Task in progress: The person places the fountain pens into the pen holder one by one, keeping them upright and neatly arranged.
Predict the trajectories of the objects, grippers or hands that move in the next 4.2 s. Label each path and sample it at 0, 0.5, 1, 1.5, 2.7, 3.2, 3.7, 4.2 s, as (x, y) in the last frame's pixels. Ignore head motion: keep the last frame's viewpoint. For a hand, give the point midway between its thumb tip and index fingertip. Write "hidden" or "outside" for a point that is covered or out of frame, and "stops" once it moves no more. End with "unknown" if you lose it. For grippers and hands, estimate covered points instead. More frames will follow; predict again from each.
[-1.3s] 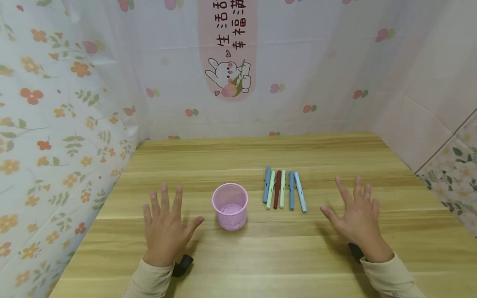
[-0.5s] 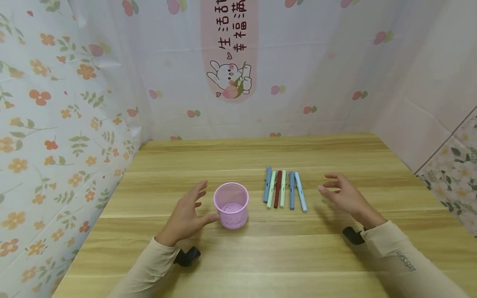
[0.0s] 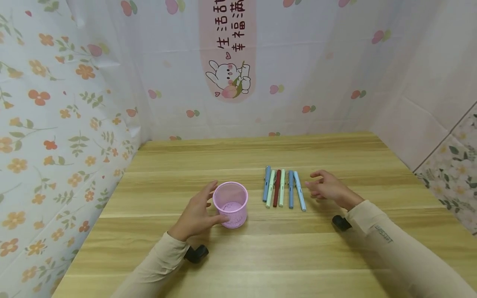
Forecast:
light blue fountain pen: (300, 190) (300, 190) (300, 190) (301, 191) (293, 181) (287, 180) (279, 177) (269, 170)
left hand: (226, 200) (230, 200) (232, 201) (232, 200) (233, 200) (234, 198) (234, 196) (233, 194)
right hand: (311, 179) (302, 180) (300, 183) (300, 185) (294, 175) (289, 172) (280, 169) (272, 162)

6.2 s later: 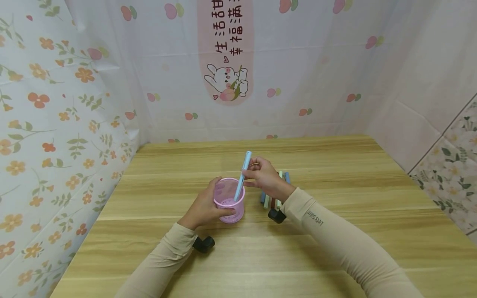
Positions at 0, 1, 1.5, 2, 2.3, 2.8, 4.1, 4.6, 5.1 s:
light blue fountain pen: (243, 175) (233, 188) stops
darker blue fountain pen: (288, 178) (288, 178) (288, 178) (288, 178) (288, 178) (288, 178) (289, 192) stops
right hand: (246, 169) (246, 170) (256, 166) (269, 166) (275, 166) (283, 172) (291, 185) stops

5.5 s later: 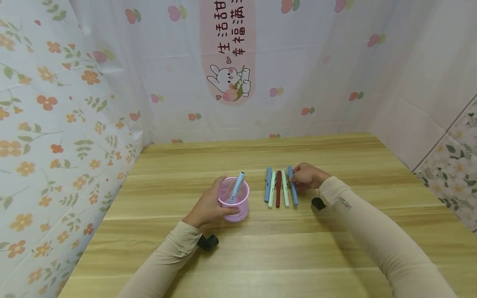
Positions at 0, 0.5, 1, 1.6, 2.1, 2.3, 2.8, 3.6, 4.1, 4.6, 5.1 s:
darker blue fountain pen: (293, 185) (288, 180) (284, 175) (279, 173) (274, 171) (273, 171) (268, 170) (260, 171) (256, 170) (254, 172) (251, 173)
right hand: (293, 180) (289, 171) (286, 165) (281, 163) (278, 162) (276, 163) (274, 161) (265, 161) (262, 160) (260, 161) (257, 163)

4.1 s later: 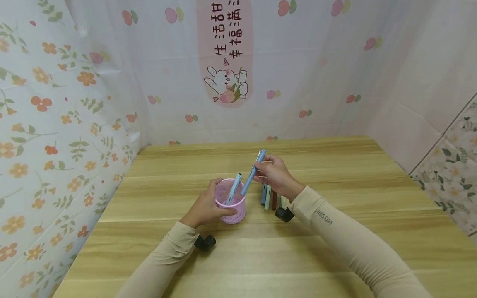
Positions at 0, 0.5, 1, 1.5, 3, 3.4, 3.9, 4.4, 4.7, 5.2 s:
darker blue fountain pen: (253, 172) (250, 175) (247, 175) (241, 186) (237, 189) stops
pale green fountain pen: (283, 200) (283, 200) (283, 200) (283, 200) (283, 200) (283, 200) (283, 200) (283, 200) (281, 191) (282, 191)
right hand: (259, 162) (257, 164) (253, 166) (250, 168) (272, 168) (278, 170) (281, 175) (284, 181) (284, 184) (285, 186)

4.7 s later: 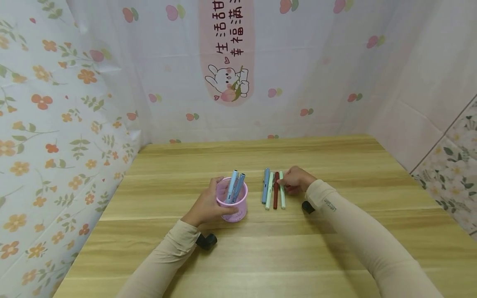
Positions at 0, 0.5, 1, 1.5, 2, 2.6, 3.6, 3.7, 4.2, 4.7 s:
pale green fountain pen: (282, 190) (284, 190) (287, 190) (286, 190) (285, 189) (283, 186) (274, 177) (273, 176) (270, 175) (265, 175)
right hand: (285, 182) (286, 185) (291, 183) (289, 184) (289, 182) (284, 178) (277, 169) (276, 168) (273, 166) (268, 165)

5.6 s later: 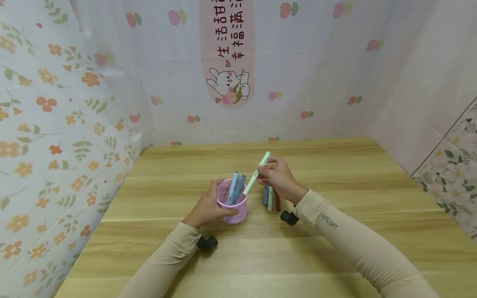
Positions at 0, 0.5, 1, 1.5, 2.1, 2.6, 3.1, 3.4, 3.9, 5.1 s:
pale green fountain pen: (256, 173) (253, 175) (249, 177) (246, 181) (242, 190) stops
right hand: (263, 164) (259, 167) (255, 168) (252, 170) (256, 168) (265, 166) (274, 166) (277, 168) (279, 174) (280, 186)

